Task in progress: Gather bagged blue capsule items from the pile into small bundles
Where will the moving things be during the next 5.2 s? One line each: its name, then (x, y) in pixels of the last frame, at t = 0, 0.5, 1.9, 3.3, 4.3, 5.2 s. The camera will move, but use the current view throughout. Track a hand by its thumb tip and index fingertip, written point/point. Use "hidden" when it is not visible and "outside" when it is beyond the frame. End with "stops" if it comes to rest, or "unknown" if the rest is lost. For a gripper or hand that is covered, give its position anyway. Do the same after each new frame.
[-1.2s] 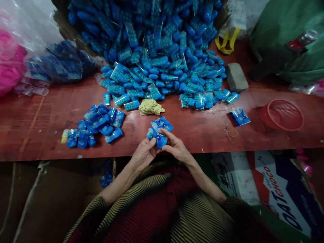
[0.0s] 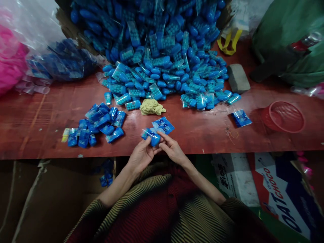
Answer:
clear capsule bottle with blue cap: (189, 101) (189, 101) (189, 101) (189, 101) (188, 99) (181, 110)
blue printed plastic sleeve: hidden hidden hidden (157, 126) (158, 131) (154, 131)
left hand: (151, 136)/(156, 135) (134, 133)/(134, 129) (151, 134)/(149, 126) (160, 129)/(159, 130) (152, 128)/(153, 133) (148, 127)/(149, 133)
right hand: (159, 145)/(155, 132) (160, 128)/(158, 119) (164, 129)/(162, 122) (161, 128)/(161, 131) (187, 106)/(187, 104) (183, 112)/(185, 104)

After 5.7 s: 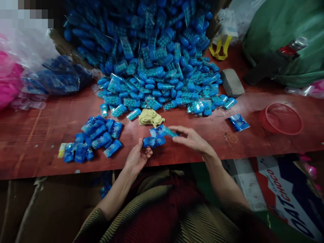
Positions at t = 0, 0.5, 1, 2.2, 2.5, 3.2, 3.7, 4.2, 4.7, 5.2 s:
clear capsule bottle with blue cap: (171, 133) (168, 146) (165, 146) (166, 149) (165, 150) (164, 152) (163, 151) (160, 148) (158, 150) (157, 155)
blue printed plastic sleeve: (150, 142) (153, 145) (149, 146) (150, 147) (149, 148) (149, 147) (150, 147) (145, 145) (145, 144) (144, 148)
left hand: (143, 136)/(146, 143) (148, 141)/(151, 147) (143, 142)/(147, 149) (144, 142)/(148, 150) (143, 143)/(146, 151) (143, 143)/(144, 147) (145, 144)/(145, 147) (146, 141)/(147, 142) (149, 142)/(152, 141) (143, 139)/(153, 138)
right hand: (172, 137)/(167, 128) (169, 151)/(160, 141) (167, 152)/(162, 140) (169, 155)/(161, 143) (167, 157)/(161, 143) (166, 158)/(160, 145) (164, 158)/(159, 144) (161, 155)/(155, 145) (160, 155)/(157, 143) (158, 161)/(153, 150)

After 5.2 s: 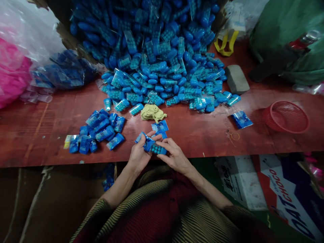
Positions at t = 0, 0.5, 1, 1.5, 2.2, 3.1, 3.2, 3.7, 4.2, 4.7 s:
clear capsule bottle with blue cap: (158, 148) (161, 145) (159, 147) (159, 145) (160, 141) (157, 139) (157, 140) (158, 138) (160, 139) (157, 142)
blue printed plastic sleeve: (145, 141) (146, 140) (148, 140) (149, 134) (148, 133) (146, 131) (146, 130) (146, 132) (151, 135) (150, 133)
left hand: (145, 133)/(155, 132) (144, 132)/(154, 130) (147, 132)/(155, 133) (155, 137)/(156, 137) (153, 135)/(155, 135) (152, 130)/(156, 133) (156, 133)/(159, 134) (148, 130)/(154, 132) (163, 141)/(165, 139) (159, 138)/(161, 137)
right hand: (159, 155)/(154, 144) (161, 150)/(159, 138) (159, 153)/(157, 140) (161, 151)/(156, 138) (163, 147)/(160, 138) (160, 147)/(158, 138) (161, 146)/(160, 137) (162, 145)/(159, 137) (163, 144)/(164, 136) (159, 151)/(164, 135)

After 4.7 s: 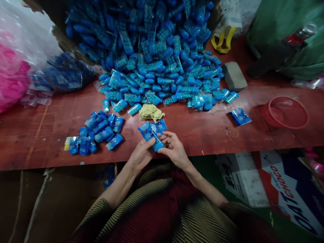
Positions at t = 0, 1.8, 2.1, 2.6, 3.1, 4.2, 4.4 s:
clear capsule bottle with blue cap: (155, 142) (167, 130) (163, 134) (161, 137) (162, 141) (102, 131) (102, 131)
blue printed plastic sleeve: (148, 133) (162, 126) (158, 130) (158, 135) (159, 137) hidden hidden
left hand: (157, 138)/(160, 136) (162, 130)/(160, 123) (161, 129)/(161, 130) (162, 134)/(162, 133) (164, 139)/(166, 136) (99, 132)/(117, 131) (113, 133)/(123, 132)
right hand: (157, 151)/(162, 134) (172, 135)/(177, 128) (166, 142)/(172, 130) (164, 144)/(170, 126) (164, 152)/(165, 126) (165, 139)/(163, 131) (161, 136)/(159, 129)

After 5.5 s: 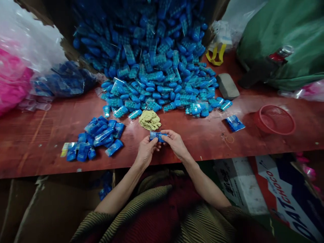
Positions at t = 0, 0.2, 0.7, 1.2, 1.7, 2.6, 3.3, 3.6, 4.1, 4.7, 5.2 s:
stack of blue printed sleeves: (158, 137) (160, 135) (153, 139) (148, 137) (145, 138) (157, 136) (155, 139) (156, 140) stops
left hand: (159, 138)/(157, 138) (159, 137)/(157, 139) (152, 141)/(149, 143) (151, 139)/(146, 136) (145, 138)/(142, 138) (157, 138)/(152, 138) (157, 141)/(155, 141) (157, 142)/(156, 142) (159, 143)/(157, 143) (156, 140)/(154, 141) (156, 140)/(153, 142)
right hand: (161, 136)/(161, 132) (163, 136)/(166, 125) (161, 132)/(158, 134) (154, 139)/(153, 132) (158, 134)/(155, 134) (168, 129)/(166, 129) (162, 136)/(159, 134) (161, 135)/(159, 129) (161, 133)/(157, 132) (163, 133)/(159, 132) (162, 133)/(160, 133)

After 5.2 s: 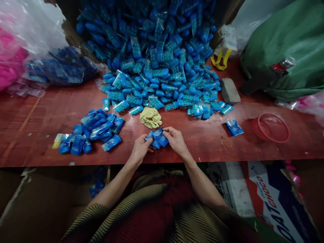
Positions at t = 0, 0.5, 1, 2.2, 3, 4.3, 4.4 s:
stack of blue printed sleeves: (158, 138) (158, 139) (158, 138) (157, 138) (156, 135) (149, 133) (149, 132)
left hand: (156, 137)/(152, 139) (157, 139)/(155, 140) (160, 139)/(157, 137) (152, 137)/(151, 144) (155, 133)/(154, 135) stops
right hand: (163, 131)/(160, 131) (161, 133)/(160, 135) (162, 133)/(164, 133) (163, 137)/(161, 133) (159, 130)/(158, 134) (154, 130)/(157, 136) (155, 129)/(158, 136)

